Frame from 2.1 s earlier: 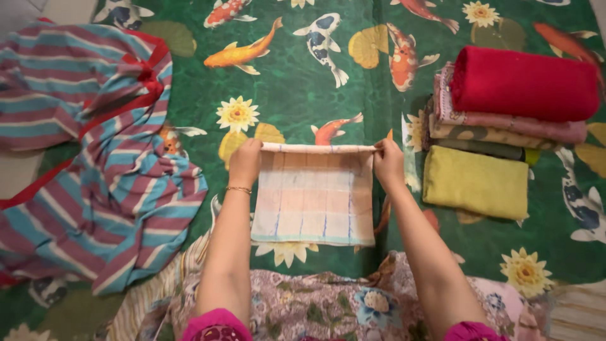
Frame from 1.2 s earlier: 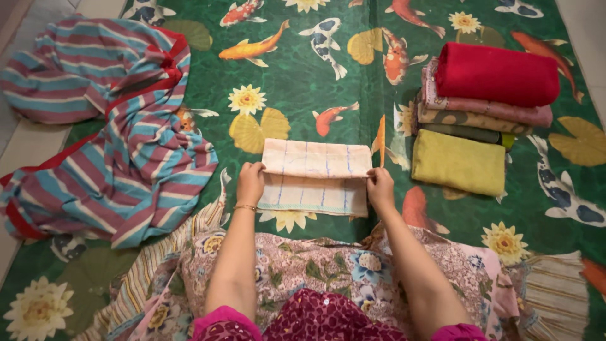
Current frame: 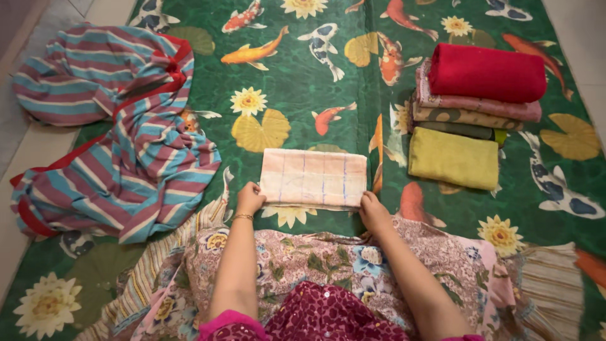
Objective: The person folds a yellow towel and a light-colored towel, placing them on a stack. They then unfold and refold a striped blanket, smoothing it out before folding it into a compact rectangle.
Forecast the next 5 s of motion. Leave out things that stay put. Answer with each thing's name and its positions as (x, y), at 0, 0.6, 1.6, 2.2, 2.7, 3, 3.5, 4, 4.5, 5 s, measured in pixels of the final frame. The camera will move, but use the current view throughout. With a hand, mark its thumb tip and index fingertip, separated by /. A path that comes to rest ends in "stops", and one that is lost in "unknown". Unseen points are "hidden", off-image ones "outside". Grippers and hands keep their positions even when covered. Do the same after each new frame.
pale peach checked towel: (313, 179) (313, 179) (314, 178) (315, 179) (311, 177) (312, 175) (319, 176) (318, 165) stops
left hand: (265, 196)/(259, 189) (263, 193)/(254, 186) (262, 193)/(257, 185) (262, 191)/(259, 183) (271, 193)/(263, 186) (269, 177)/(263, 174) (263, 161)/(269, 158) (259, 146)/(262, 145) (268, 169)/(270, 157) (269, 176)/(269, 167)
right hand: (361, 209)/(362, 202) (363, 209)/(363, 201) (365, 207)/(363, 201) (363, 202)/(364, 200) (348, 193)/(358, 191) (353, 186)/(364, 182) (382, 164)/(380, 161) (379, 152)/(375, 148) (363, 176)/(361, 167) (357, 187)/(361, 179)

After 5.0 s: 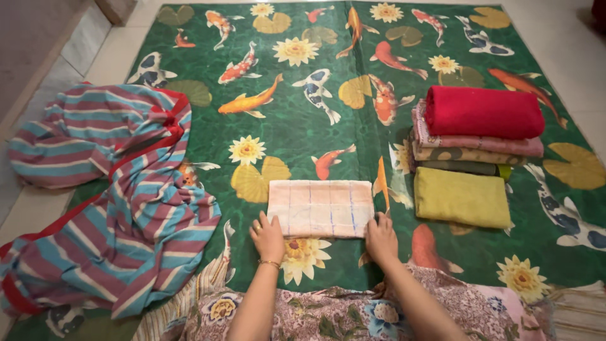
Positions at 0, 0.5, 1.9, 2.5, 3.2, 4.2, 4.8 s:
pale peach checked towel: (320, 208) (320, 206) (321, 212) (323, 214) (318, 241) (316, 217) (319, 224)
left hand: (274, 227)/(273, 217) (314, 201)/(312, 184) (291, 213)/(277, 196) (300, 233)/(271, 222) (303, 232)/(283, 223) (316, 214)/(305, 197) (295, 243)/(301, 233)
right hand: (367, 231)/(371, 223) (324, 197)/(331, 181) (350, 221)/(368, 207) (365, 237)/(366, 234) (347, 239)/(345, 230) (321, 222)/(327, 203) (354, 258)/(342, 248)

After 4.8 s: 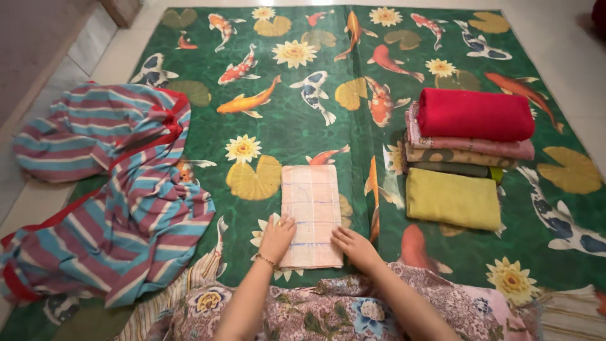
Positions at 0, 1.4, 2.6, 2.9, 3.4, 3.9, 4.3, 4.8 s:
pale peach checked towel: (312, 216) (312, 192) (308, 191) (308, 188) (311, 193) (319, 207) (322, 225) (322, 222)
left hand: (288, 233)/(294, 224) (289, 204)/(286, 211) (287, 192)/(280, 188) (311, 209)/(311, 191) (285, 236)/(296, 202) (298, 236)/(307, 217) (307, 260)/(312, 240) (297, 237)/(308, 232)
right hand: (344, 247)/(333, 238) (337, 200)/(345, 201) (331, 187)/(334, 188) (325, 196)/(328, 186) (329, 224)/(323, 201) (342, 238)/(334, 223) (349, 256)/(344, 247) (349, 261)/(345, 234)

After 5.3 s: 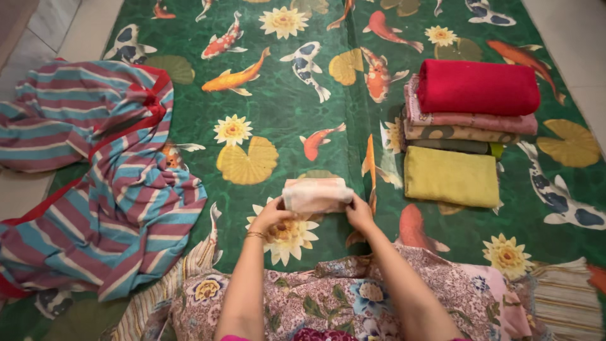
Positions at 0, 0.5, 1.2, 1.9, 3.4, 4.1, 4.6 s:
pale peach checked towel: (316, 195) (317, 186) (318, 183) (316, 194) (315, 176) stops
left hand: (293, 213)/(292, 202) (295, 186)/(289, 191) (315, 185)/(312, 171) (299, 195)/(293, 181) (305, 175)/(295, 163) stops
right hand: (344, 203)/(345, 194) (342, 186)/(348, 184) (320, 189)/(320, 175) (333, 187)/(344, 187) (330, 173)/(337, 161) (327, 178)/(336, 162) (327, 177)/(337, 161)

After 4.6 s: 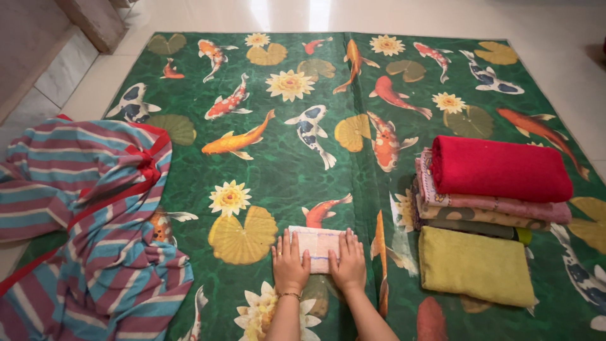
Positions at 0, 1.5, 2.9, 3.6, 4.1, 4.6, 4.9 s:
pale peach checked towel: (317, 249) (317, 249) (317, 249) (321, 247) (338, 265) (362, 276) (396, 267)
left hand: (306, 251)/(294, 232) (306, 251)/(293, 232) (306, 251)/(291, 232) (301, 247)/(287, 232) (317, 260)/(313, 256) (335, 261)/(334, 252) (363, 252)/(352, 237)
right hand: (331, 251)/(343, 233) (331, 251)/(343, 233) (331, 251)/(342, 233) (331, 250)/(341, 234) (356, 252)/(358, 233) (388, 261)/(388, 237) (424, 254)/(423, 234)

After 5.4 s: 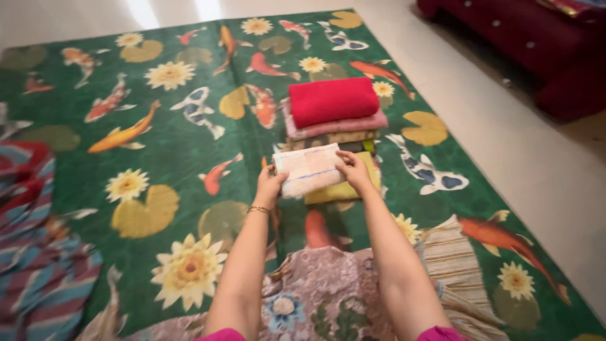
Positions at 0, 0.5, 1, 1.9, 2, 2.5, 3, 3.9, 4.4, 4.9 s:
pale peach checked towel: (310, 170) (346, 174) (341, 176) stops
blue and mauve striped cloth with red trim: (33, 246) (33, 246) (33, 246) (33, 246) (33, 246) (33, 246) (33, 246) (33, 246) outside (32, 264)
left hand: (287, 173)/(279, 164) (326, 174)/(319, 164) (321, 176)/(311, 170) (167, 218)/(153, 211) (163, 224)/(146, 218) (189, 221)/(173, 213) (187, 214)/(173, 205) (178, 222)/(164, 215) (77, 270)/(79, 267) (193, 207)/(190, 206)
right hand: (336, 165)/(337, 152) (367, 168)/(370, 156) (362, 172)/(365, 162) (245, 185)/(250, 174) (232, 190)/(236, 178) (252, 196)/(256, 187) (246, 210)/(252, 198) (235, 221)/(243, 203) (233, 224)/(240, 205) (214, 250)/(221, 216)

